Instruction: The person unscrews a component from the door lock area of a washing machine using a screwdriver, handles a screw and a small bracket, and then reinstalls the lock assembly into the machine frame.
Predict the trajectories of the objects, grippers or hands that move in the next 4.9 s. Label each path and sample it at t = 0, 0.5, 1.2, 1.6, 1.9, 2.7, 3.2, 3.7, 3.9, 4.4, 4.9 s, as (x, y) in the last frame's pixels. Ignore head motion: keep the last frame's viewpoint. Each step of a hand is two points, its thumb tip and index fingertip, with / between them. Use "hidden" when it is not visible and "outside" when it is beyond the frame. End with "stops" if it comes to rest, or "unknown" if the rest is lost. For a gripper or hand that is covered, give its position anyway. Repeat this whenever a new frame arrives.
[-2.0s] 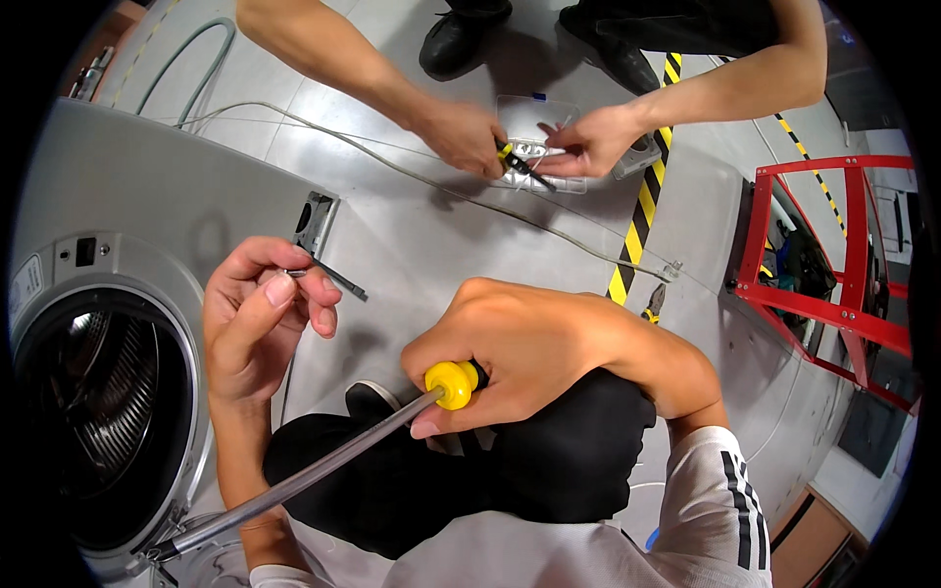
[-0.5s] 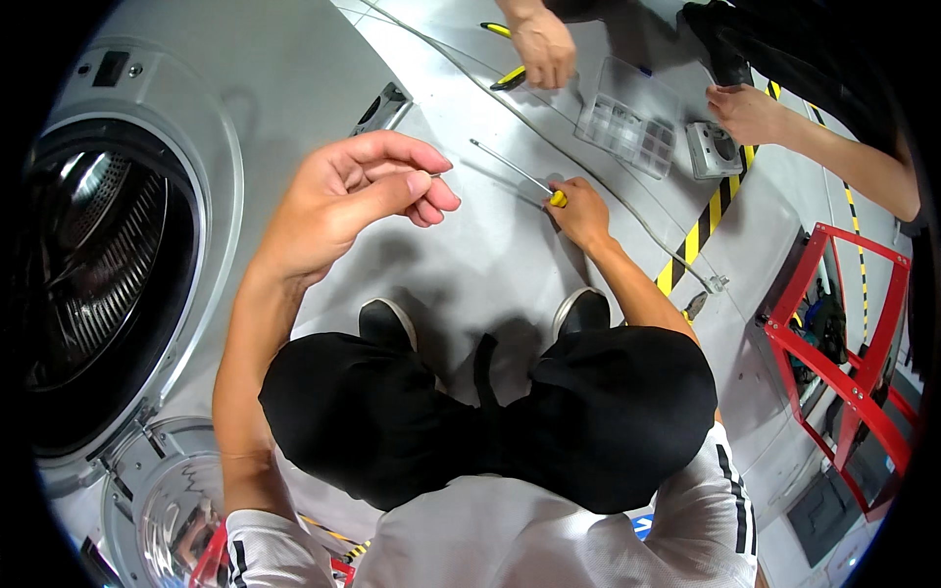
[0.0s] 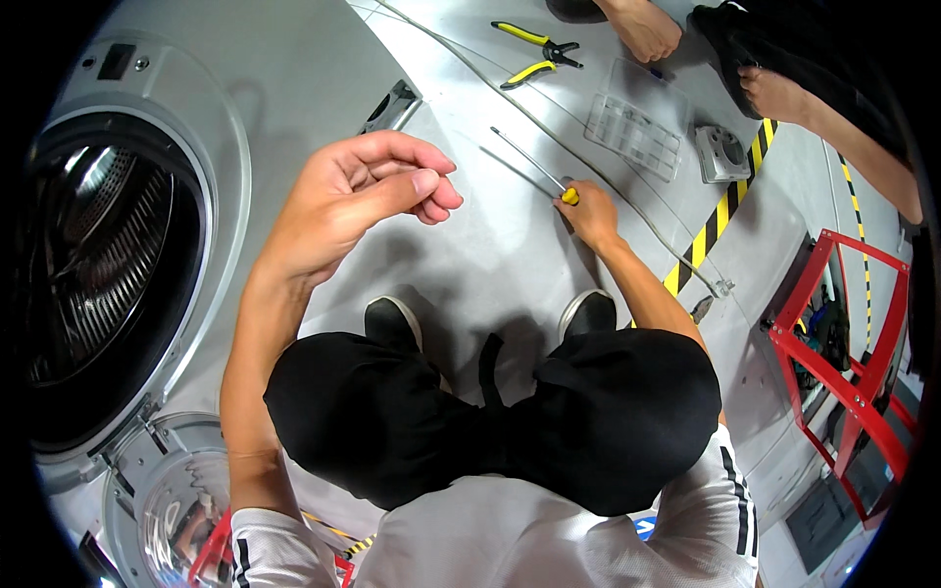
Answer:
yellow and black screwdriver: (556, 184) (542, 100) (423, 71) (395, 63) (401, 80) (440, 102) (445, 101) (466, 98) stops
small silver screw: hidden (477, 148) (394, 145) (319, 150) (331, 158) (362, 181) (364, 183) (378, 175) stops
thin metal pin: hidden hidden hidden hidden (230, 101) (109, 66) (107, 64) (103, 64) (107, 60) hidden hidden
left hand: (427, 177)/(444, 167) (412, 166)/(420, 160) (280, 147)/(324, 144) (288, 144)/(327, 132) (222, 128)/(250, 128) (123, 72)/(122, 106) (116, 69)/(117, 99) (123, 52)/(93, 95) (128, 51)/(93, 97) (119, 63)/(102, 70) (120, 66)/(101, 78)
right hand: (559, 200)/(565, 192) (492, 146)/(501, 138) (351, 146)/(340, 136) (320, 144)/(334, 151) (341, 153)/(357, 159) (376, 183)/(391, 180) (378, 182)/(397, 183) (390, 174)/(410, 175) stops

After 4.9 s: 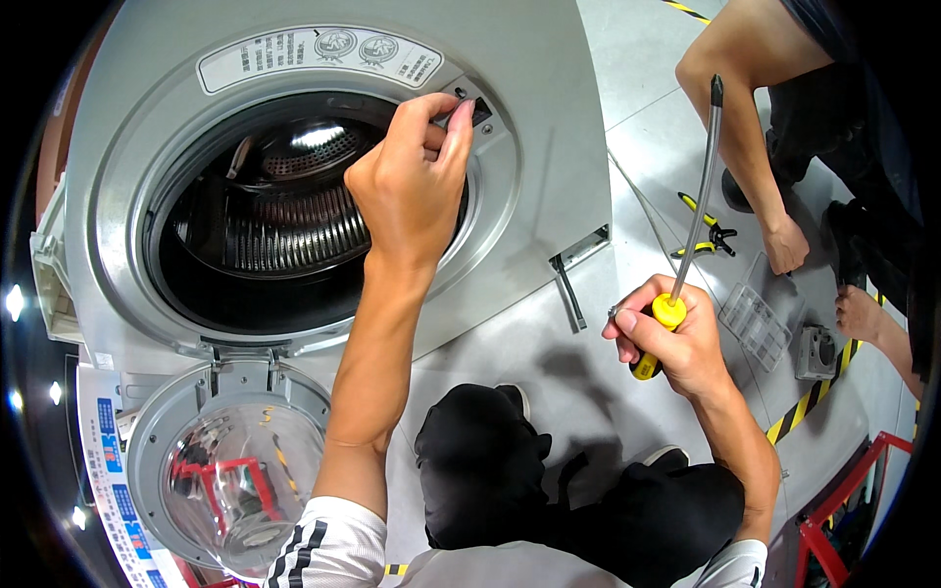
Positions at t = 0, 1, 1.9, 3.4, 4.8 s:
yellow and black screwdriver: (676, 291) (645, 280) (650, 295) (633, 293) (600, 308)
small silver screw: (613, 312) (581, 301) (589, 319) (566, 326) hidden
left hand: (468, 112)/(451, 107) (495, 191)/(489, 174) (457, 116)/(458, 105) (551, 352)/(561, 316) (532, 349)/(542, 327)
right hand: (623, 316)/(628, 321) (595, 305)/(592, 308) (600, 322)/(601, 328) (580, 322)/(581, 326) (550, 342)/(558, 341)

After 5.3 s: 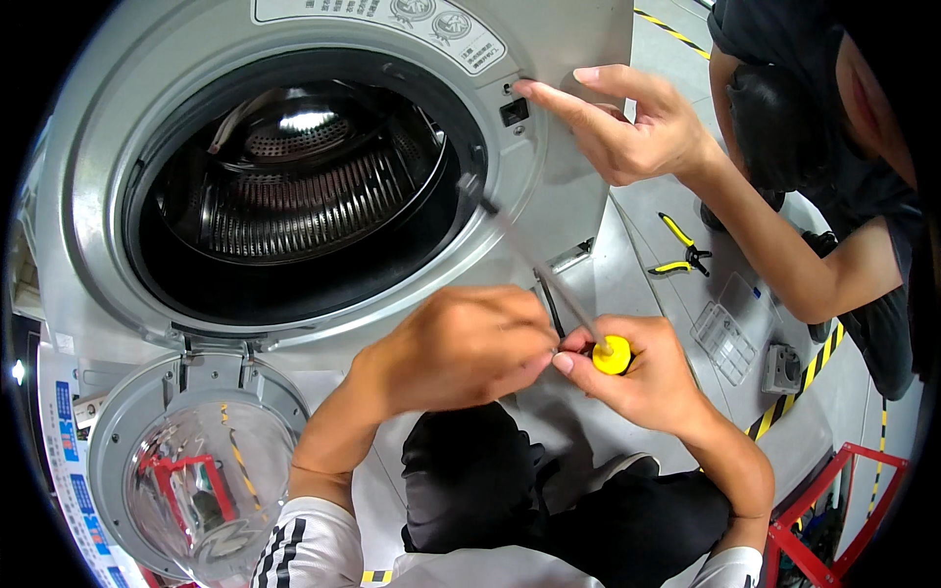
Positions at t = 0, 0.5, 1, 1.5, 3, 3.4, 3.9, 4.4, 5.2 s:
yellow and black screwdriver: (591, 329) (596, 309) (601, 317) (618, 320) (618, 314) (607, 315) (590, 318) (590, 313) (610, 309)
small silver screw: hidden (443, 173) (469, 183) (512, 130) (504, 92) stops
left hand: (532, 358)/(543, 338) (417, 184)/(462, 157) (442, 185)/(482, 171) (501, 138)/(533, 139) (517, 128)/(564, 139) (517, 129)/(561, 141) (521, 125)/(552, 148) (526, 127)/(550, 149) (532, 135)/(574, 159)
right hand: (564, 362)/(572, 349) (605, 336)/(582, 339) (608, 339)/(592, 328) (617, 346)/(598, 304) (634, 313)/(584, 275) (631, 303)/(573, 273) (615, 309)/(566, 280) (615, 298)/(559, 290) (624, 304)/(574, 279)

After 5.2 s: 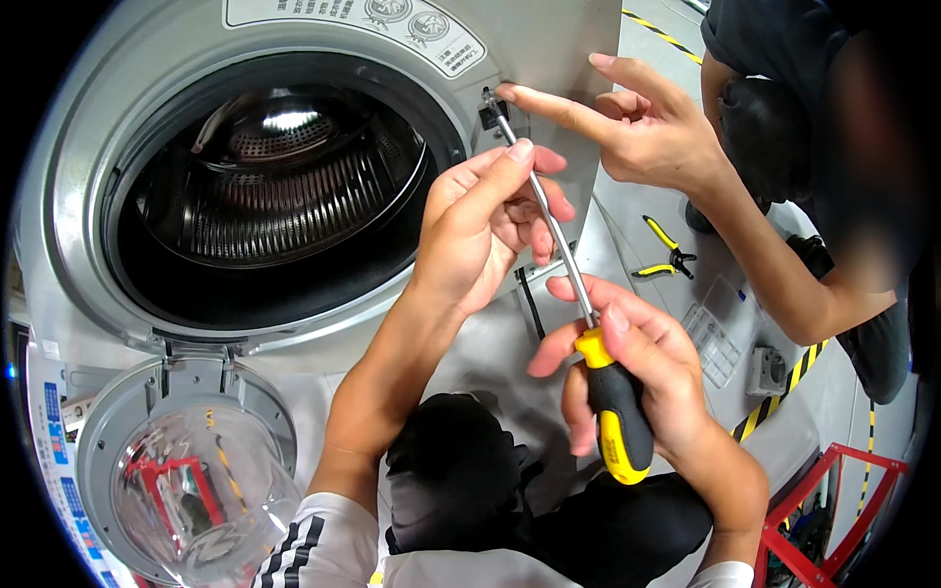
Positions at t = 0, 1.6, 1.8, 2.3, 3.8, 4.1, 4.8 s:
yellow and black screwdriver: (590, 319) (598, 309) (586, 310) (569, 311) (583, 303) (578, 307) (598, 299)
left hand: (512, 138)/(556, 163) (548, 146)/(563, 180) (542, 155)/(554, 186) (534, 173)/(550, 196) (540, 163)/(557, 188) (537, 164)/(552, 188) (550, 161)/(553, 177)
right hand: (604, 315)/(553, 287) (641, 358)/(577, 334) (584, 406)/(592, 350) (601, 382)/(554, 355) (595, 396)/(582, 346) (594, 398)/(584, 346) (654, 369)/(591, 351)

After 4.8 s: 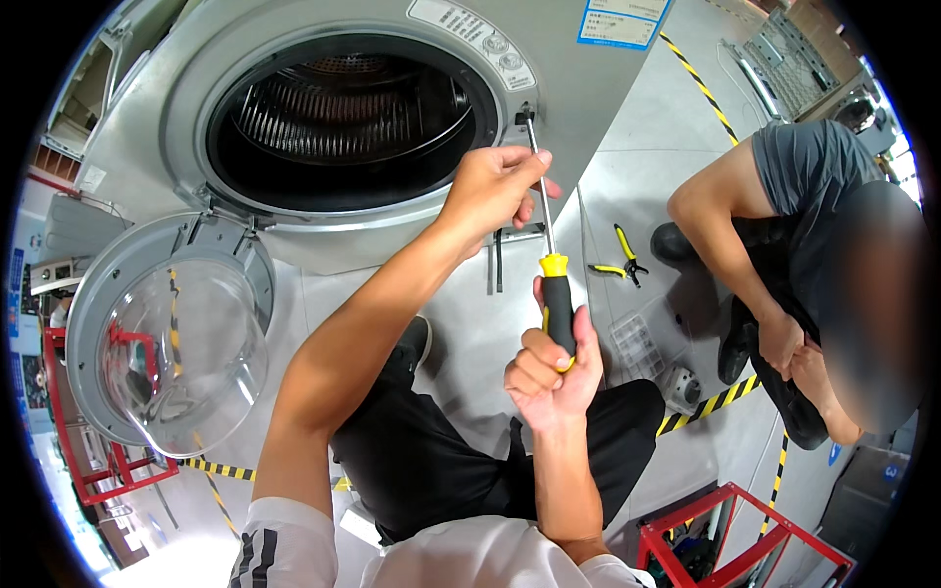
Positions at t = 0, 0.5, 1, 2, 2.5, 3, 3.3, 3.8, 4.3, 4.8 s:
right hand: (576, 308)/(537, 282) (556, 320)/(523, 289) (579, 311)/(533, 290) (585, 303)/(552, 276) (576, 300)/(551, 278) (584, 294)/(548, 280) (525, 311)/(558, 279) (525, 307)/(564, 276) (528, 309)/(554, 275) (525, 302)/(557, 273)

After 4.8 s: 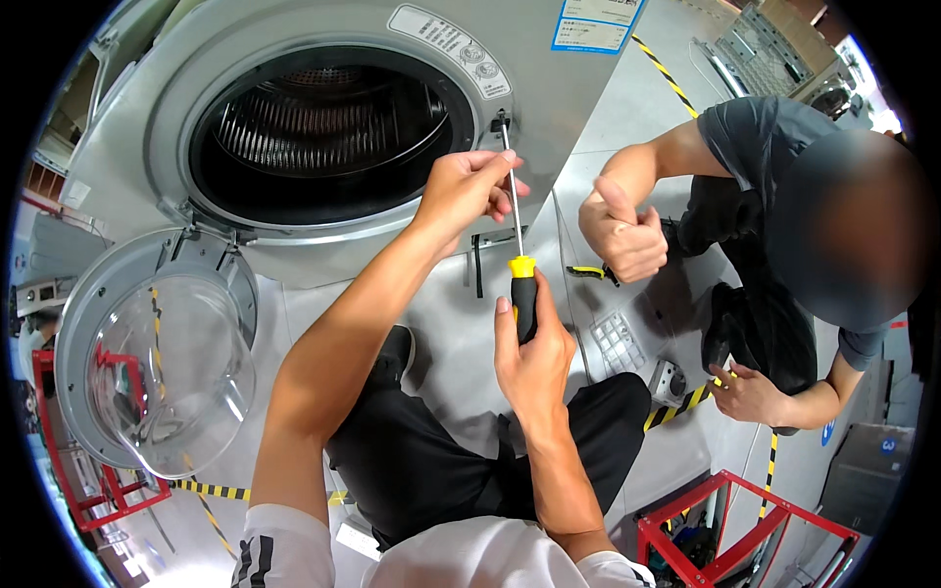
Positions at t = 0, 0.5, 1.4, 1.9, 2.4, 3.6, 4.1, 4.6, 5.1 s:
left hand: (511, 156)/(521, 172) (517, 160)/(523, 176) (521, 157)/(519, 177) (521, 155)/(517, 174) (504, 157)/(513, 173) (507, 146)/(514, 164) (510, 149)/(510, 168) (513, 146)/(512, 167) (494, 140)/(501, 163)
right hand: (504, 304)/(534, 274) (531, 297)/(532, 277) (508, 298)/(518, 274) (500, 299)/(504, 281) (527, 294)/(507, 271) (533, 293)/(515, 265) (507, 283)/(496, 288) (537, 273)/(500, 279) (533, 283)/(503, 290)

